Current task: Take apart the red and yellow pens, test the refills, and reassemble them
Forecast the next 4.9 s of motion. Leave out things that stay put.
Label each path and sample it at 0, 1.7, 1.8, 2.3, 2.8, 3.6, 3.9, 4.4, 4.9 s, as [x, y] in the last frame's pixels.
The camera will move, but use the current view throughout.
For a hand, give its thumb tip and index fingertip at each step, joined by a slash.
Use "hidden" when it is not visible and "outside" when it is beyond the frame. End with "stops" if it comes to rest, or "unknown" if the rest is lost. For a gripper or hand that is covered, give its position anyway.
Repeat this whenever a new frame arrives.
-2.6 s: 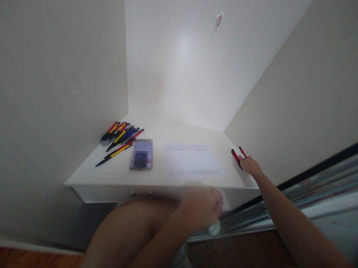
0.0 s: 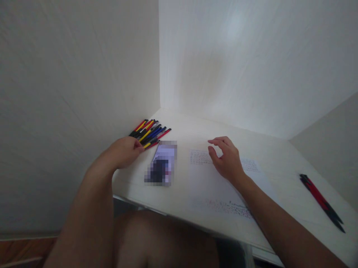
yellow pen barrel: [148, 145] [211, 154] [215, 160] [215, 155] [219, 154] [225, 152] [226, 152] [230, 152] [224, 150]
black pen clicker cap with clip: [156, 141] [226, 151] [220, 154] [218, 166] stops
black pen grip with cone tip: hidden hidden hidden hidden [210, 162] [213, 162] [215, 162] [221, 161] [214, 158]
left hand: [145, 147]/[141, 150] [208, 155]/[212, 165] [213, 162]/[218, 166] [207, 165]/[213, 161] [212, 166]/[210, 167] [215, 165]/[208, 175] [217, 165]/[211, 179] [218, 160]/[214, 177] [217, 160]/[213, 172]
right hand: [210, 147]/[208, 143] [224, 142]/[235, 152] [213, 152]/[225, 159] [213, 152]/[215, 158] [221, 139]/[229, 155] [222, 138]/[231, 153] [224, 138]/[233, 154] [228, 136]/[238, 154] [225, 138]/[227, 144]

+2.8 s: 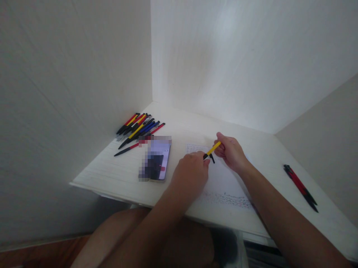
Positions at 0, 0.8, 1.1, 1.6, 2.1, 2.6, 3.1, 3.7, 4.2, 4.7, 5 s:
yellow pen barrel: [214, 148] [221, 146] [223, 146] [226, 146] [220, 144] [219, 142] [219, 140] [222, 142] [216, 145] [215, 147] [213, 148]
black pen grip with cone tip: [205, 156] [209, 156] [211, 156] [216, 154] [210, 152] [210, 150] [210, 147] [213, 150] [207, 157] [209, 156] [206, 159]
left hand: [208, 160]/[205, 161] [211, 159]/[204, 169] [212, 159]/[207, 173] [214, 154]/[210, 171] [213, 154]/[208, 166] [210, 152]/[210, 165] [209, 150]/[212, 159] [208, 149]/[216, 165] [214, 154]/[207, 152] [210, 153]/[209, 155] [214, 154]/[208, 152]
right hand: [216, 133]/[224, 149] [218, 132]/[226, 147] [219, 132]/[227, 148] [224, 130]/[233, 147] [220, 132]/[222, 138] [222, 133]/[223, 133] [223, 131]/[221, 129] [226, 130]/[225, 127] [220, 134]/[218, 128] [218, 135]/[216, 130] [216, 137]/[213, 131]

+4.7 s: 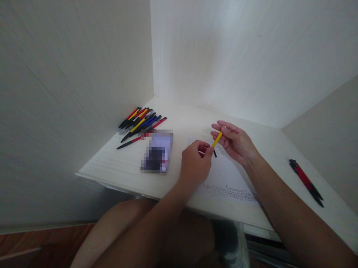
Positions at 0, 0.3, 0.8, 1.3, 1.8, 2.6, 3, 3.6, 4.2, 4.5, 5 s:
yellow pen barrel: [217, 139] [215, 141] [216, 139] [218, 138] [220, 136] [228, 147] [233, 155] stops
black pen grip with cone tip: [211, 150] [207, 153] [208, 150] [209, 150] [201, 147] [198, 146] [198, 147] [195, 148] [193, 144] [192, 143] [190, 145]
thin pen refill: hidden hidden hidden hidden [207, 145] [205, 143] [206, 143] [208, 140] [225, 142] stops
left hand: [212, 146]/[211, 148] [216, 147]/[209, 146] [208, 143]/[208, 145] [206, 146]/[212, 146] [202, 148]/[202, 151] [199, 147]/[200, 149] [203, 145]/[204, 146] [198, 148]/[198, 148] [187, 149]/[194, 142] [188, 146]/[193, 142] [201, 150]/[204, 147]
right hand: [220, 128]/[219, 123] [218, 130]/[216, 124] [220, 129]/[218, 124] [221, 128]/[219, 122] [225, 129]/[223, 125] [218, 129]/[214, 131] [212, 137]/[212, 142] [217, 129]/[217, 135] [225, 127]/[221, 134] [219, 136]/[219, 142] [225, 124]/[226, 136]

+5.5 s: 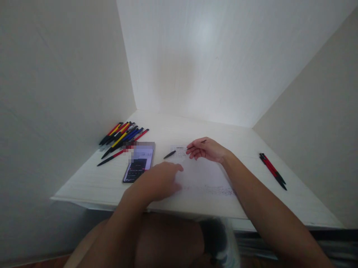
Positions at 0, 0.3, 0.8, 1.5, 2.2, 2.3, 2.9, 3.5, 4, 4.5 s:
thin pen refill: [199, 144] [194, 139] [206, 175] [205, 176] [213, 170] [215, 167] [200, 140] [196, 143] [194, 145] [194, 148]
left hand: [178, 184]/[182, 172] [182, 189]/[183, 168] [183, 192]/[182, 171] [182, 191]/[182, 171] [181, 162]/[179, 156] [182, 162]/[180, 157] [183, 159]/[187, 150] [190, 165]/[193, 162] [204, 189]/[193, 164] [204, 190]/[193, 166]
right hand: [192, 143]/[188, 148] [187, 148]/[188, 151] [195, 182]/[193, 183] [195, 183]/[193, 185] [201, 174]/[202, 173] [204, 169]/[205, 169] [191, 141]/[192, 143] [189, 146]/[190, 147] [187, 149]/[188, 149] [186, 155]/[187, 154]

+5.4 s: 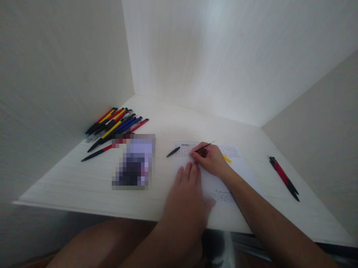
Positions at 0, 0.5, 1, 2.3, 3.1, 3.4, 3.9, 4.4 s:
thin pen refill: [202, 147] [203, 148] [204, 148] [204, 148] [213, 145] [199, 145] [191, 143] [198, 133]
left hand: [211, 196]/[199, 168] [211, 195]/[199, 167] [210, 197]/[199, 167] [209, 197]/[198, 167] [204, 178]/[205, 173] [238, 203]/[234, 202] [232, 207]/[232, 201] [182, 155]/[180, 148]
right hand: [192, 153]/[192, 154] [193, 153]/[193, 154] [194, 153]/[194, 154] [193, 154]/[194, 154] [205, 139]/[199, 136] [195, 146]/[190, 142] [185, 143]/[182, 143] [190, 143]/[190, 138]

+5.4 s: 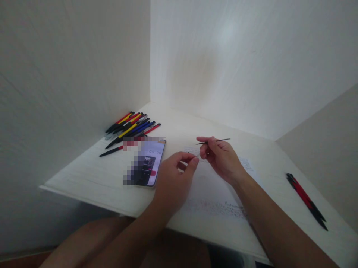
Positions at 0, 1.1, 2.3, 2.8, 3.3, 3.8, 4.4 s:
thin pen refill: [214, 141] [209, 145] [206, 147] [206, 148] [206, 146] [218, 137] [213, 140]
small metal pen spring: [197, 157] [199, 159] [193, 155] [195, 156] [195, 155] [206, 142] [204, 145]
left hand: [195, 158]/[195, 159] [199, 162]/[198, 165] [194, 156]/[192, 156] [196, 158]/[194, 157] [197, 158]/[194, 156] [195, 167]/[196, 149] [185, 165]/[194, 163]
right hand: [207, 137]/[197, 140] [202, 140]/[198, 155] [201, 147]/[200, 150] [202, 146]/[202, 151] [203, 144]/[202, 150] [218, 131]/[220, 138] [215, 132]/[217, 138]

